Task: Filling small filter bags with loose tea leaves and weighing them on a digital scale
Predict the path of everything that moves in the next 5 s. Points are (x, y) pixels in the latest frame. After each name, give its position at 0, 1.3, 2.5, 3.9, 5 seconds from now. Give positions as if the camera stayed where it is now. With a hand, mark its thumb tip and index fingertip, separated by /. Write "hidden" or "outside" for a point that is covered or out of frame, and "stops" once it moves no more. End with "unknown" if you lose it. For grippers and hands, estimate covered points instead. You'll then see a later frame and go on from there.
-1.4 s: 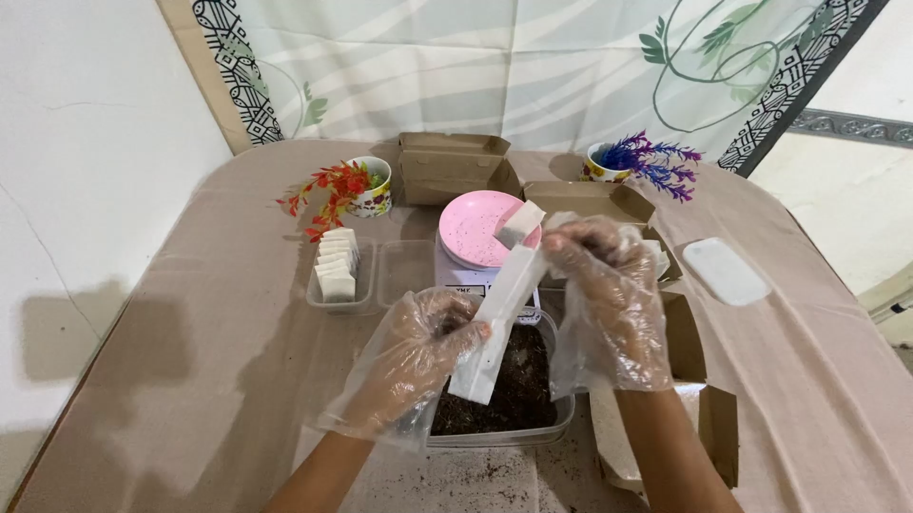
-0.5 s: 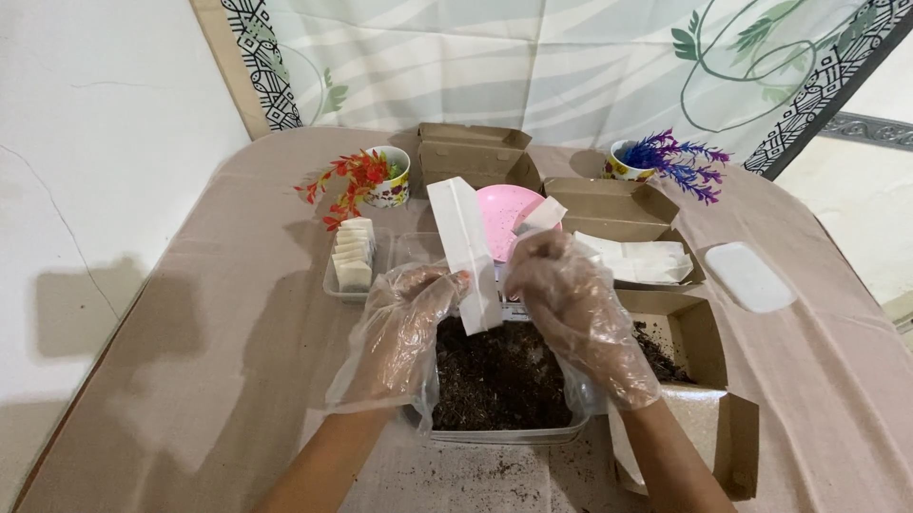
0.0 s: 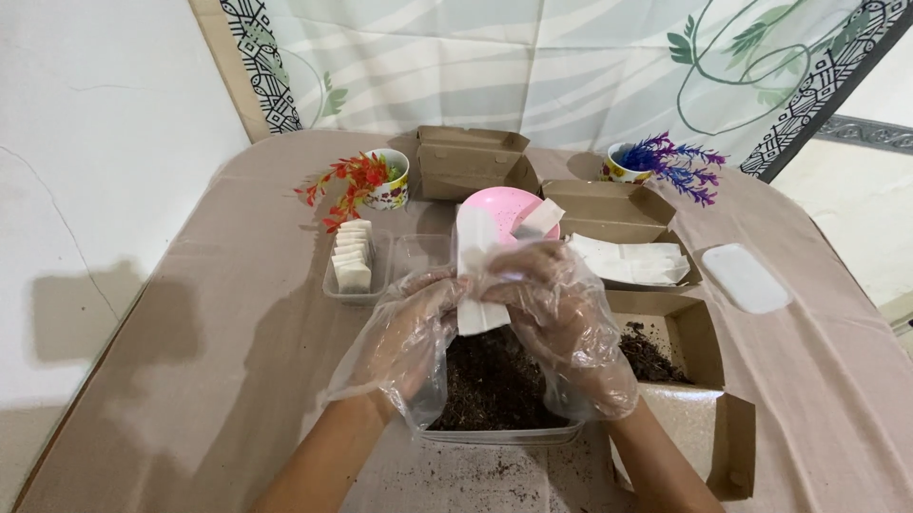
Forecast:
empty white filter bag: (478, 271) (488, 277) (515, 309) (452, 271) (452, 265)
left hand: (443, 285)/(453, 281) (486, 314)/(424, 303) (478, 303)/(490, 307) (447, 266)/(442, 283) (450, 270)/(442, 273)
right hand: (484, 290)/(505, 247) (501, 286)/(499, 293) (543, 279)/(536, 282) (540, 341)/(523, 342) (551, 332)/(532, 331)

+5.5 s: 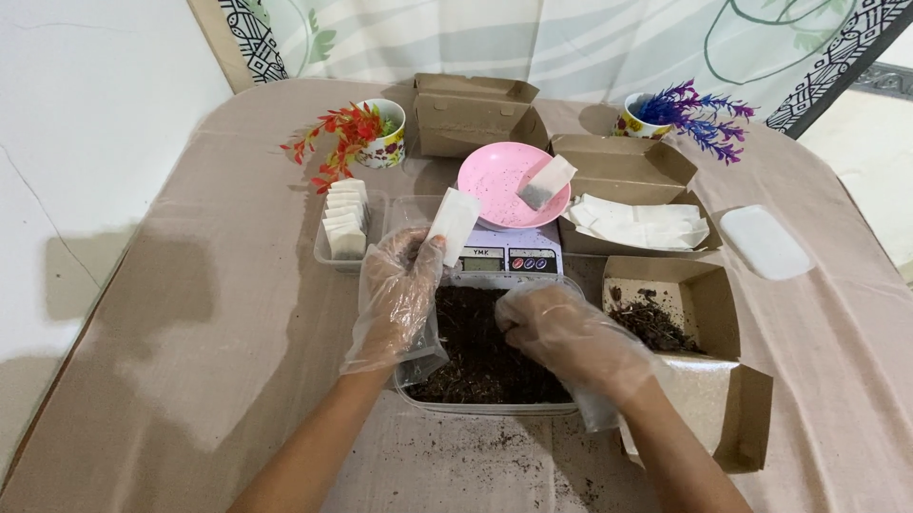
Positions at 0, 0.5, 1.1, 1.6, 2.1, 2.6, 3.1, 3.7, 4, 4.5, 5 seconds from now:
right hand: (529, 340)/(512, 335) (530, 328)/(522, 331) (499, 358)/(514, 346) (532, 307)/(527, 311) (698, 270)/(616, 282) (556, 320)/(539, 322) (593, 295)/(582, 286) (525, 316)/(523, 313) (515, 319)/(498, 303) (495, 316)/(486, 313) (663, 299)/(652, 303)

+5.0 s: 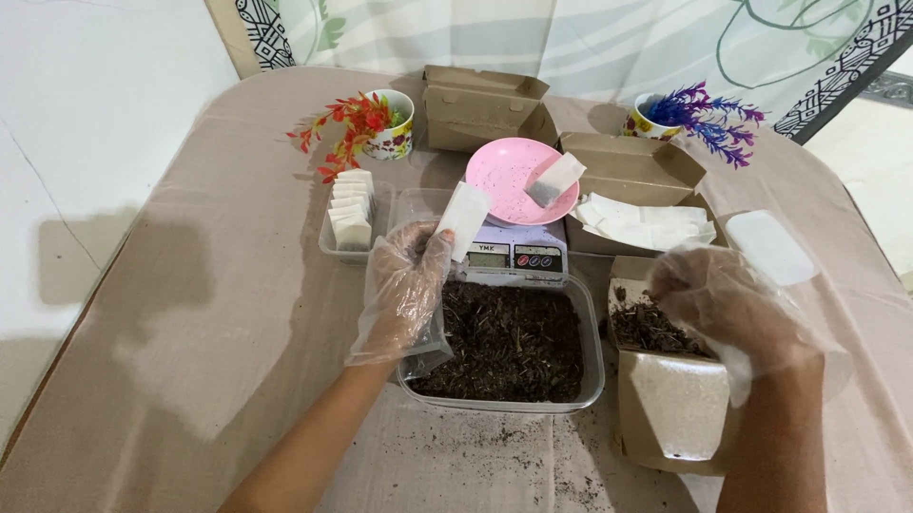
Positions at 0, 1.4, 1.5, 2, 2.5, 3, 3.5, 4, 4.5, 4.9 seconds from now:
right hand: (670, 301)/(659, 305) (614, 285)/(594, 283) (565, 304)/(542, 286) (517, 306)/(502, 306) (530, 317)/(522, 330) (527, 338)/(508, 326) (538, 312)/(521, 298) (519, 328)/(508, 318) (550, 320)/(532, 312) (658, 291)/(658, 297)

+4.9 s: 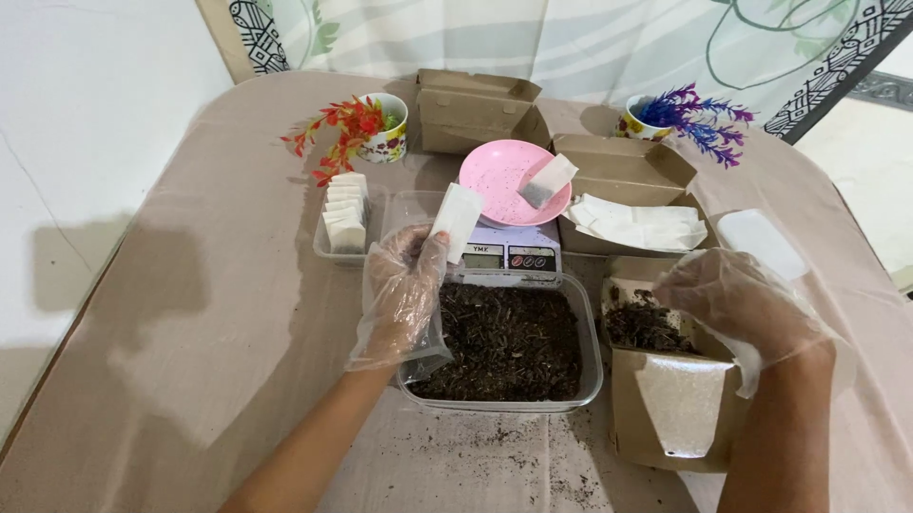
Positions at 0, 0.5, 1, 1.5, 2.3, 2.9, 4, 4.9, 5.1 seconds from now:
right hand: (652, 291)/(652, 297) (527, 324)/(516, 324) (490, 334)/(489, 333) (496, 324)/(497, 337) (500, 325)/(485, 325) (560, 303)/(542, 296) (517, 337)/(506, 328) (463, 351)/(458, 319) (507, 348)/(498, 314)

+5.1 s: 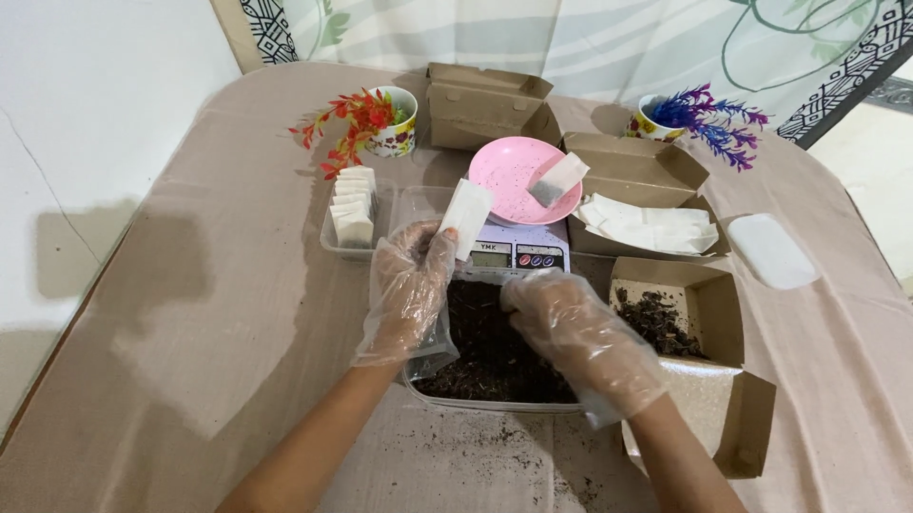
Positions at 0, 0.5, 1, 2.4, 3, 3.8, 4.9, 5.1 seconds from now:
right hand: (513, 348)/(504, 314) (534, 367)/(520, 326) (534, 353)/(524, 339) (495, 317)/(490, 314) (550, 310)/(537, 295) (624, 304)/(601, 291) (503, 347)/(495, 341) (516, 327)/(494, 316)

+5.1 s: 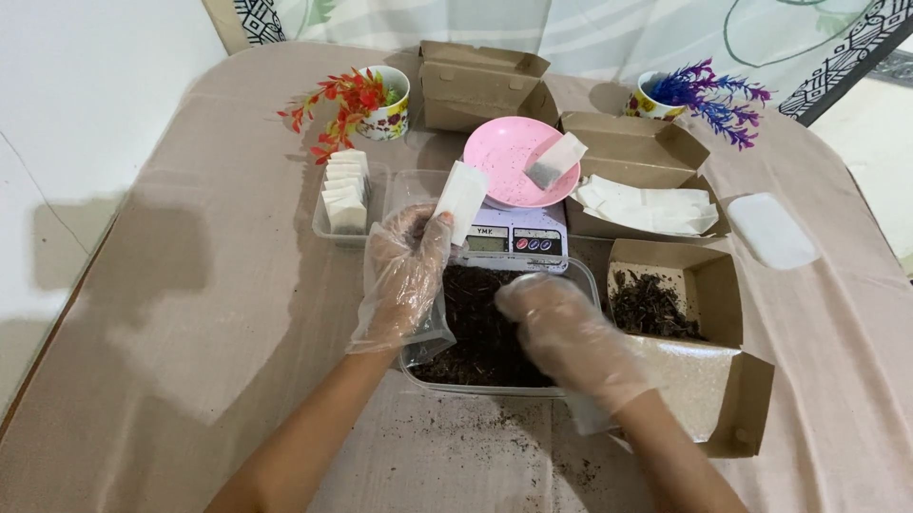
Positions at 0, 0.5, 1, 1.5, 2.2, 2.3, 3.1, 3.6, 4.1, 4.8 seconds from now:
right hand: (517, 313)/(494, 302) (536, 313)/(523, 308) (661, 275)/(645, 273) (518, 344)/(504, 339) (494, 323)/(489, 318) (497, 326)/(484, 312) (702, 286)/(659, 285) (523, 318)/(509, 316) (500, 320)/(494, 315) (532, 294)/(546, 307)

